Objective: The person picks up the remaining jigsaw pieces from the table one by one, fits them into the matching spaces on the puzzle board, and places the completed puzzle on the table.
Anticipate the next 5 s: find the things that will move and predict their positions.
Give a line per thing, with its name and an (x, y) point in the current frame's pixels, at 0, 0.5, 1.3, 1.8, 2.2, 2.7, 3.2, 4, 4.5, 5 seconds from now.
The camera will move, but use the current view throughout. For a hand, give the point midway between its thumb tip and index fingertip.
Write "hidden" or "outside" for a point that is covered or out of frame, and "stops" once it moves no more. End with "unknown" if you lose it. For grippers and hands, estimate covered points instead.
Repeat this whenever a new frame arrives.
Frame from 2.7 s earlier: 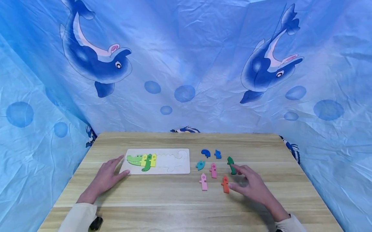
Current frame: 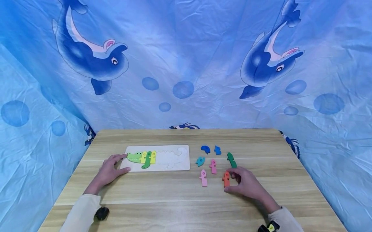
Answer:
orange puzzle piece: (227, 180) (223, 169) (207, 151) (192, 145) (178, 143) (167, 144) (161, 148) (159, 152) (158, 154) (158, 156)
right hand: (222, 181) (219, 170) (203, 153) (188, 146) (174, 144) (162, 145) (156, 149) (153, 154) (153, 156) (152, 158)

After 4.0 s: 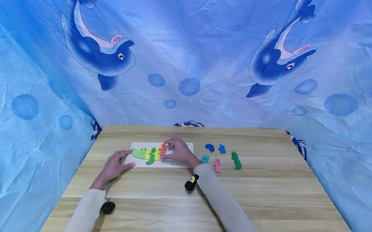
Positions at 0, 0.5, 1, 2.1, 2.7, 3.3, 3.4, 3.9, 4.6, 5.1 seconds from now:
right hand: (158, 151) (158, 153) (157, 155) (157, 156) (160, 151) (180, 146) (184, 147) (202, 157) (205, 169) (205, 176)

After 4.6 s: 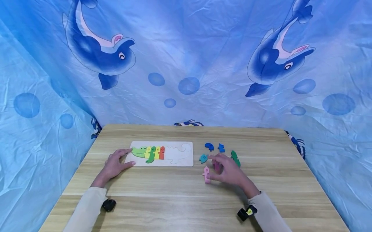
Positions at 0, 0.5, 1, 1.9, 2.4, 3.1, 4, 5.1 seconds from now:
light pink puzzle piece: (207, 175) (207, 175) (207, 174) (207, 174) (207, 175) (204, 168) (196, 156) (179, 147)
right hand: (205, 168) (204, 175) (203, 177) (202, 177) (202, 178) (200, 171) (191, 157) (174, 148)

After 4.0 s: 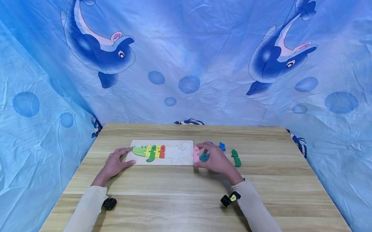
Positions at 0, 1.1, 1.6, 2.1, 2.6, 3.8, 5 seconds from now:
light pink puzzle piece: (196, 155) (179, 146) (172, 147) (168, 149) stops
right hand: (192, 156) (174, 147) (166, 148) (162, 150) (161, 152) (162, 152) (193, 146)

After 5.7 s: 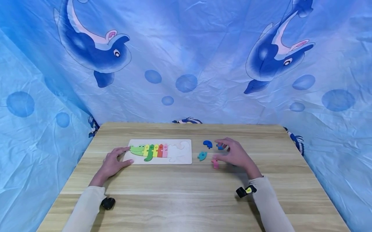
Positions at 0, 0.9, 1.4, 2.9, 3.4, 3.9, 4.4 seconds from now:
darker pink puzzle piece: (215, 163) (215, 163) (216, 162) (216, 161) (215, 158) (209, 156) (200, 151)
right hand: (211, 150) (213, 158) (212, 161) (212, 163) (211, 161) (205, 158) (196, 153)

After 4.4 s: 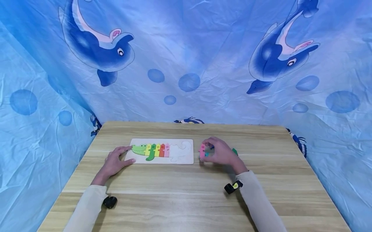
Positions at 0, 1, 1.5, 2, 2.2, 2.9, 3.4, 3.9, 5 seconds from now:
darker pink puzzle piece: (202, 151) (183, 144) (176, 146) (173, 148) stops
right hand: (198, 153) (178, 145) (171, 148) (168, 149) (167, 150) (167, 151) (166, 152) (168, 148) (207, 138)

